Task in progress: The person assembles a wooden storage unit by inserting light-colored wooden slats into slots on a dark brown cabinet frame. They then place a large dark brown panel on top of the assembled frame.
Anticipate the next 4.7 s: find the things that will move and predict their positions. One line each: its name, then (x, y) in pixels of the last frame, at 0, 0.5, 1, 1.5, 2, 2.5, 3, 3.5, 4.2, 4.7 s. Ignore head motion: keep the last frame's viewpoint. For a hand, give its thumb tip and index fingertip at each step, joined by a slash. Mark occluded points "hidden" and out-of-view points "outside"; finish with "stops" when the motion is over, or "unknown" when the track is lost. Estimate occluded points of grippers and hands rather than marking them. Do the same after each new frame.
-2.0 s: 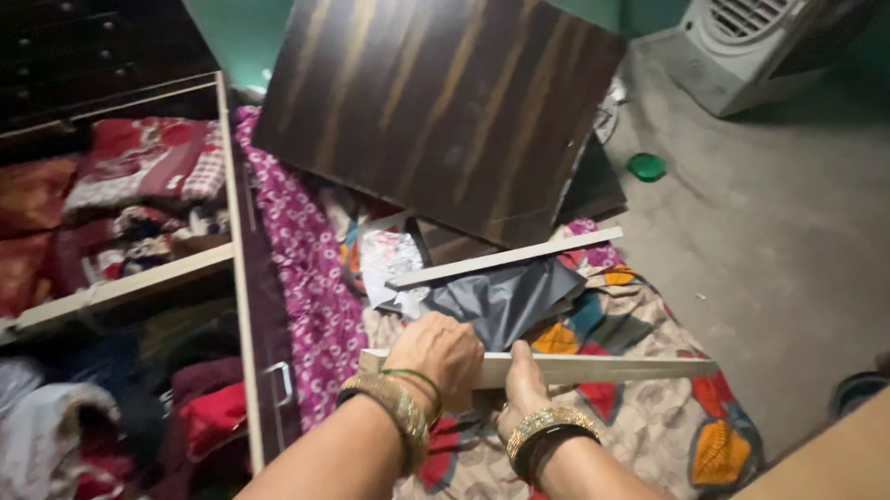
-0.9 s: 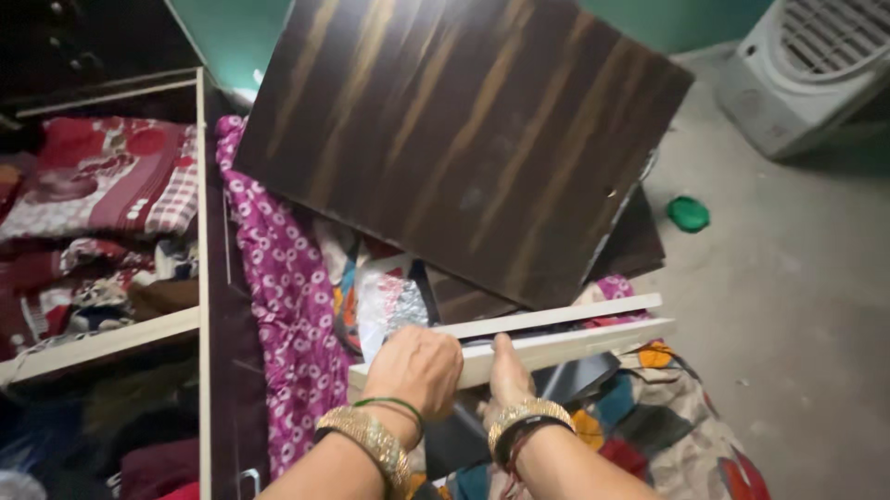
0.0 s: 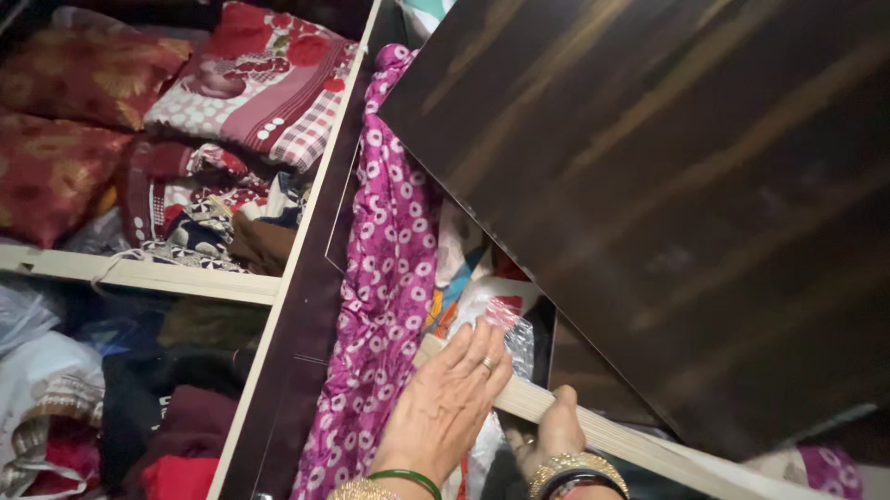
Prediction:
loose light wooden slat: (598, 436) (547, 379) (497, 374) (437, 329) stops
notched wooden crossbar with string: (111, 269) (111, 269) (111, 269) (111, 269) (111, 269) (111, 269) (64, 261) (82, 263) (74, 263) (81, 266)
left hand: (487, 390)/(507, 341) (471, 390)/(468, 363) (403, 463)/(394, 470) outside (156, 442)/(145, 399) (157, 362)/(146, 329) (249, 287)/(249, 308) (238, 275)/(247, 289) (233, 279)/(241, 299) (245, 281)/(257, 293)
right hand: (563, 387)/(540, 395) (534, 350)/(523, 357) (466, 374)/(455, 381) (364, 363)/(357, 376) (281, 281)/(280, 288) (234, 256)/(237, 254) (275, 262)/(266, 251) (247, 263)/(239, 250) (246, 272)/(282, 279) (231, 272)/(263, 276)

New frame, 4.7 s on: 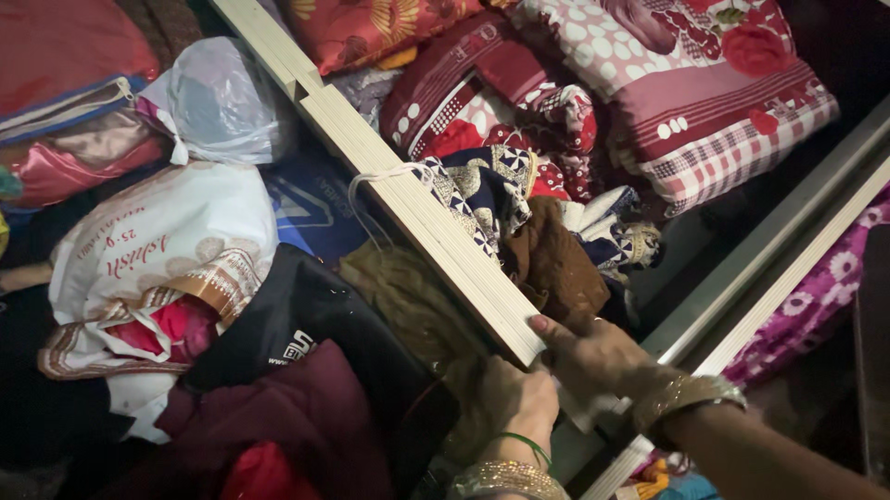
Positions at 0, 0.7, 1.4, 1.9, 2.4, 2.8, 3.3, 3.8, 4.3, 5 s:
notched wooden crossbar with string: (364, 153) (371, 154) (375, 159) (380, 161) (378, 166) (382, 170) (398, 180) stops
left hand: (548, 350)/(534, 361) (564, 361)/(522, 275) (615, 359)/(582, 376) (623, 353)/(582, 375) (594, 274)/(563, 294) (585, 262)/(562, 251) (590, 465)/(544, 416) outside/(552, 454) outside outside
right hand: (538, 319)/(549, 336) (598, 331)/(609, 318) (642, 298)/(657, 296) (645, 299)/(658, 297) (643, 298)/(653, 303) (645, 300)/(657, 296) (666, 288)/(702, 259) (668, 446)/(710, 415) outside outside

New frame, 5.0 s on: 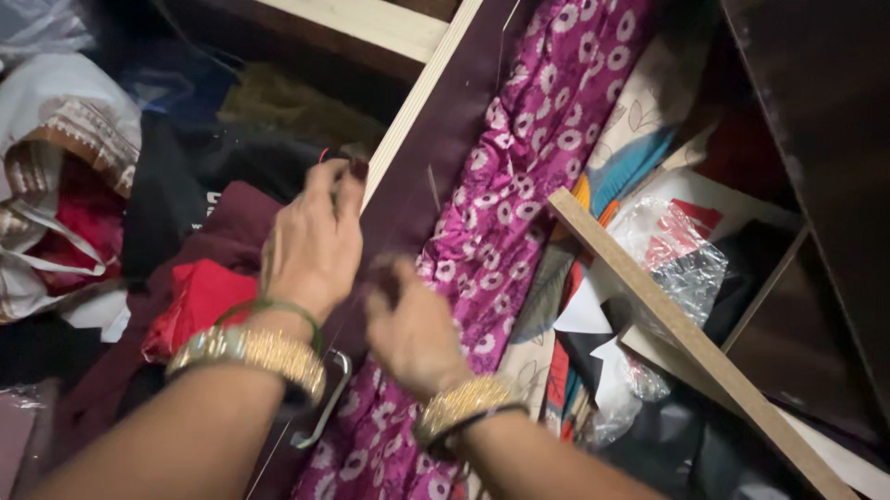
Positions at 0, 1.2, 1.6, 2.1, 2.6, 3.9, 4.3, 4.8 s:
dark hinged flap door with metal handle: (334, 382) (399, 397) (419, 403) (352, 379) (355, 372) hidden hidden hidden
left hand: (354, 169)/(330, 158) outside/(353, 475) outside outside/(217, 466) outside/(181, 413) (412, 244)/(374, 137) (437, 112)/(431, 16) outside
right hand: (367, 288)/(378, 259) (418, 499)/(397, 457) outside/(431, 472) (333, 483)/(307, 427) (296, 441)/(302, 403) (467, 141)/(407, 75) (521, 53)/(440, 3) outside

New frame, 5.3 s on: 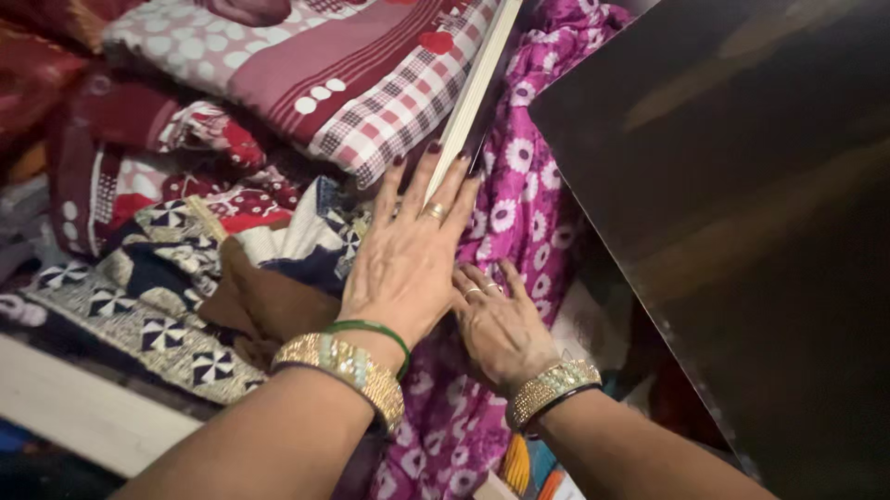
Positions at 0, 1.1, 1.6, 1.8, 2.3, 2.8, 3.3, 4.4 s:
dark hinged flap door with metal handle: (460, 215) (460, 215) (466, 210) (464, 210) (450, 228) (448, 229) (444, 239) (457, 237)
left hand: (472, 277)/(476, 166) (450, 219)/(471, 173) (449, 212)/(479, 149) (452, 210)/(481, 146) (464, 222)/(488, 160) (467, 231)/(484, 162) (450, 216)/(480, 165) (459, 220)/(479, 184)
right hand: (467, 326)/(439, 276) (525, 251)/(504, 213) (495, 253)/(465, 210) (489, 245)/(462, 205) (489, 227)/(479, 210) (510, 249)/(487, 203) (473, 224)/(467, 201) (489, 244)/(488, 203)

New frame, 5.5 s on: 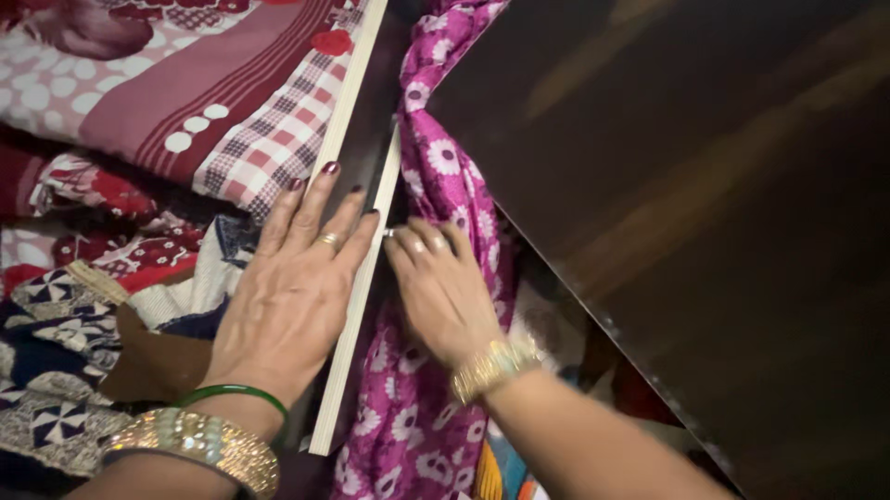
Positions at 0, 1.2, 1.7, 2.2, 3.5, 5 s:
left hand: (337, 265)/(370, 212) (326, 253)/(371, 197) (338, 255)/(380, 207) (323, 250)/(365, 194) (309, 257)/(307, 192) outside
right hand: (410, 274)/(392, 240) (396, 326)/(374, 316) (389, 327)/(382, 316) (397, 270)/(432, 223) (287, 149)/(274, 155) outside

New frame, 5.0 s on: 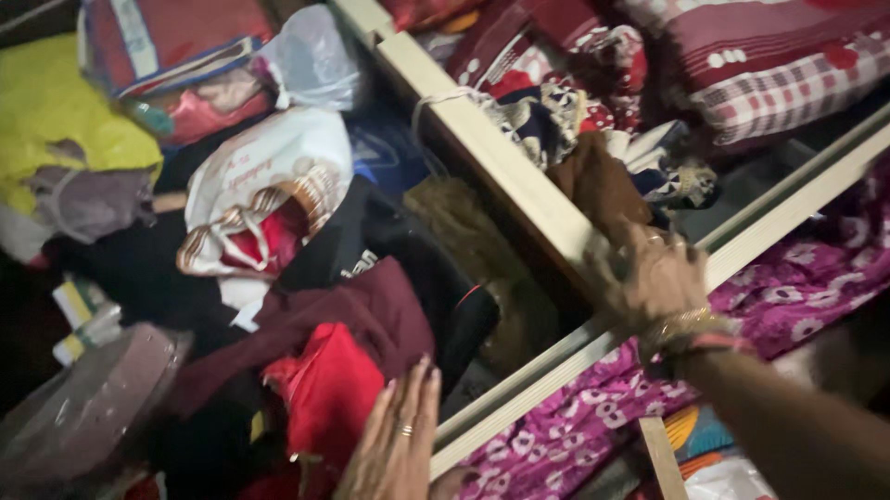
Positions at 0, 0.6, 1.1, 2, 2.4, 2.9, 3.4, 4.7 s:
dark hinged flap door with metal handle: hidden outside outside (366, 496) outside outside outside outside
left hand: (478, 468)/(430, 366) outside/(255, 477) outside outside outside outside outside outside
right hand: (588, 249)/(612, 221) (386, 439)/(392, 384) (367, 457)/(372, 382) outside outside outside outside outside

